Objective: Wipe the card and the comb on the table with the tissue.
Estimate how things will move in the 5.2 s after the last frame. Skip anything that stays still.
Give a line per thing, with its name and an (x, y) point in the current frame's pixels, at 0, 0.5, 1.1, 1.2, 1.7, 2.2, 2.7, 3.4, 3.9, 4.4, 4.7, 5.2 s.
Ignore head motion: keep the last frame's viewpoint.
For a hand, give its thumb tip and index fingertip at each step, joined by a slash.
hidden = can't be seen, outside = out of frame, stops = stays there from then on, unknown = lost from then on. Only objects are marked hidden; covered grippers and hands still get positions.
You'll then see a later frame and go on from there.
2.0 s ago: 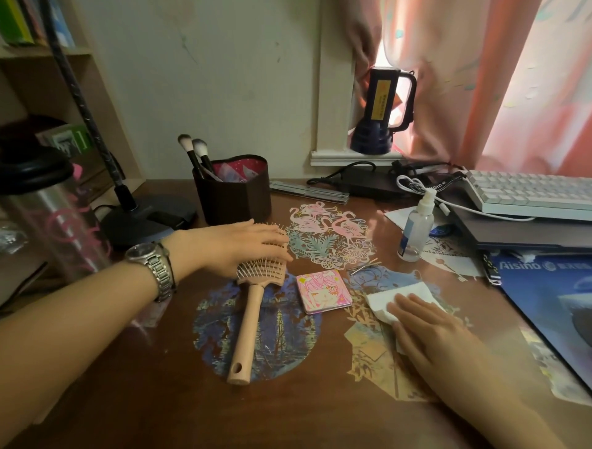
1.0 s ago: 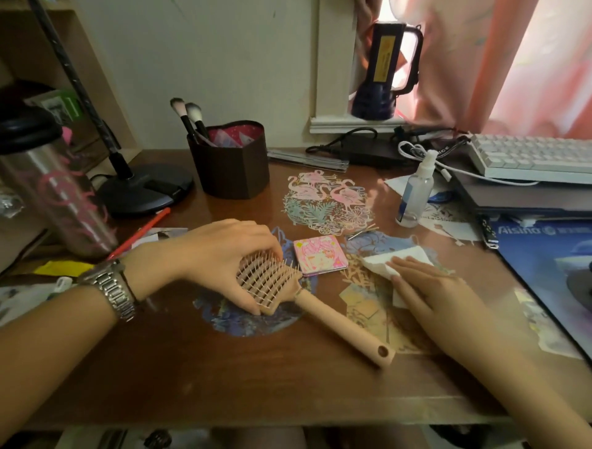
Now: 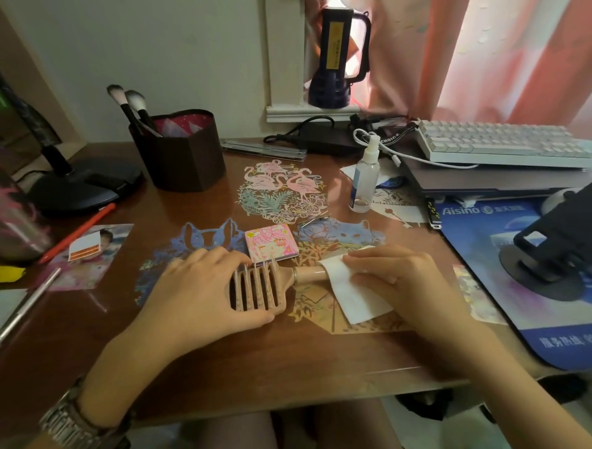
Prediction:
white tissue: (356, 284) (312, 293) (348, 285) (329, 289) (347, 284) (312, 293) (343, 284) (389, 248) (394, 235) stops
small clear spray bottle: (365, 177) (365, 177) (365, 177) (365, 177) (365, 177) (365, 177) (365, 177) (365, 177) (365, 177) (365, 177) (364, 177) (382, 178)
right hand: (357, 276)/(342, 255) (312, 276)/(299, 267) (351, 275)/(338, 261) (335, 276)/(321, 265) (353, 277)/(341, 257) (312, 280)/(303, 269) (348, 276)/(336, 262) (400, 245)/(387, 229) (393, 236)/(385, 221) (382, 198)/(395, 177) (345, 188)/(368, 168) (362, 187)/(385, 177)

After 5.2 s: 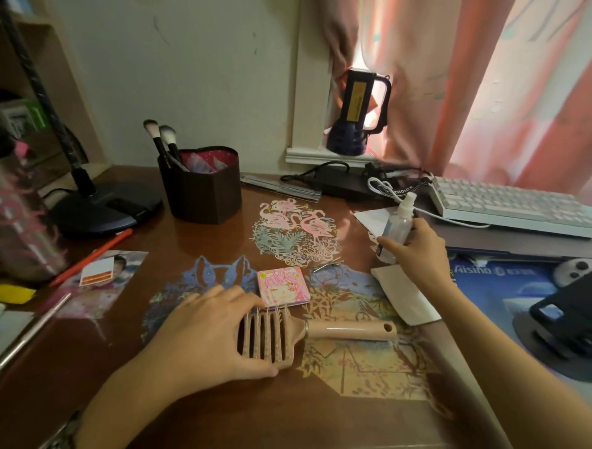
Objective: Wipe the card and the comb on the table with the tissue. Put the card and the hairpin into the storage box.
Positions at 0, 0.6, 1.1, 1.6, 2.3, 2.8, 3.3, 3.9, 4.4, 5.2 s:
beige hairbrush: (304, 329) (296, 327) (285, 333) (221, 299) (165, 278) (159, 271) stops
pink square card: (283, 286) (283, 286) (283, 286) (283, 286) (283, 286) (283, 286) (283, 286) (284, 285) (276, 256) (209, 150)
left hand: (290, 366)/(277, 291) (278, 362)/(272, 293) (254, 364)/(266, 296) (161, 281)/(192, 249) (106, 253)/(129, 238) (122, 261)/(136, 246) (268, 277)/(261, 241) (281, 301)/(273, 263) (261, 245)/(263, 234) (197, 145)/(196, 138)
right hand: (376, 237)/(399, 230) (353, 301)/(349, 278) (299, 351)/(293, 336) (214, 316)/(228, 308) (141, 296)/(164, 294) (135, 286)/(160, 297) (324, 248)/(330, 242) (332, 260)/(334, 252) (320, 257)/(322, 249) (297, 236)/(300, 234)

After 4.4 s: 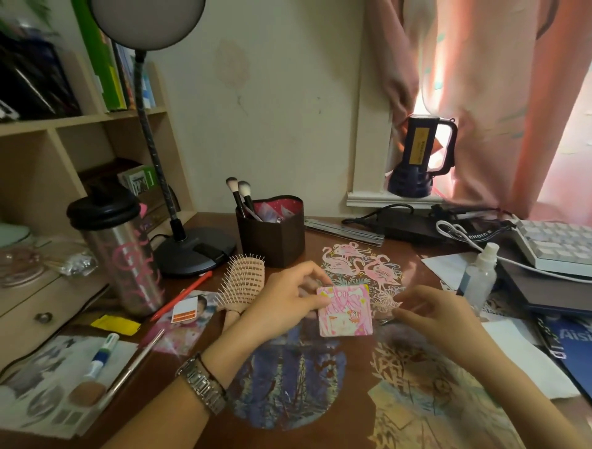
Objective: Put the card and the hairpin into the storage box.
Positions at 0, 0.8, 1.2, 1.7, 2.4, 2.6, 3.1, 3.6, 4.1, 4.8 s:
pink square card: (345, 310) (280, 204) (285, 216) (279, 220) stops
thin metal hairpin: (388, 320) (388, 320) (388, 320) (388, 320) (388, 320) (388, 320) (402, 317) (389, 300) (339, 276) (282, 216)
left hand: (329, 297)/(331, 286) (269, 198)/(268, 191) (275, 211)/(274, 206) (276, 203)/(277, 199) (393, 311)/(381, 302) (390, 313)/(380, 299) (396, 318)/(394, 317) (384, 304)/(380, 302) (333, 285)/(334, 282) (260, 252)/(260, 249)
right hand: (390, 311)/(392, 303) (366, 290)/(368, 286) (364, 288)/(367, 263) (370, 289)/(377, 273) (421, 296)/(421, 288) (414, 302)/(416, 295) (410, 307)/(412, 299) (395, 298)/(397, 297) (344, 269)/(347, 267) (283, 203)/(287, 204)

